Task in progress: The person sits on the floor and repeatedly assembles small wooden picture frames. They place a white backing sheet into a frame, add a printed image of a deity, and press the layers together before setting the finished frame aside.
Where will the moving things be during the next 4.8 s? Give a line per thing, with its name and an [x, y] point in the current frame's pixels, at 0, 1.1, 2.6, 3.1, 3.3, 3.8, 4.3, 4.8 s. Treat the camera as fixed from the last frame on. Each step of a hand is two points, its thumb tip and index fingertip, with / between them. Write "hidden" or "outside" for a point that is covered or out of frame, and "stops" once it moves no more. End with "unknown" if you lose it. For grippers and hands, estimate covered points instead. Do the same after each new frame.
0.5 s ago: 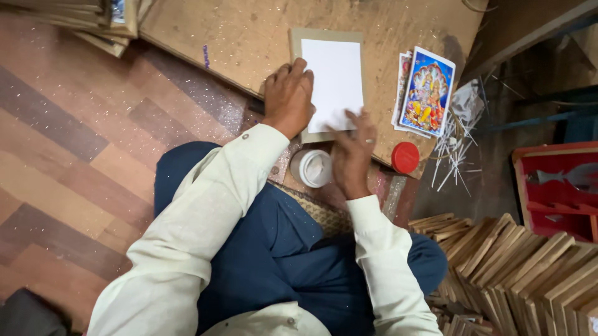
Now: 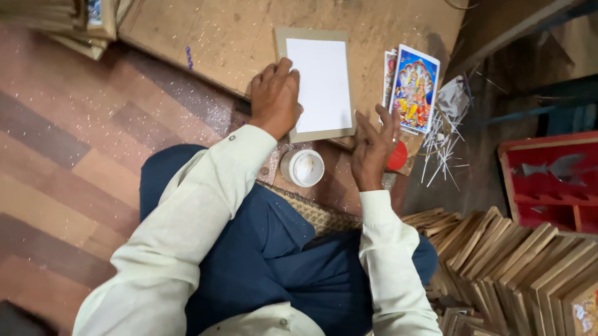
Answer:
deity print with white back: [320, 84] [404, 87] [308, 87] [305, 86] [303, 85] [305, 86] [304, 88] [302, 83]
left hand: [297, 108]/[295, 81] [286, 109]/[281, 108] [243, 48]/[237, 37] [286, 87]/[289, 74] [294, 105]/[298, 81] [277, 83]/[282, 56] [265, 83]/[265, 57] [273, 87]/[267, 58]
right hand: [356, 135]/[348, 117] [410, 124]/[415, 118] [327, 114]/[329, 122] [322, 113]/[325, 125] [319, 115]/[320, 124] [315, 115]/[316, 120] stops

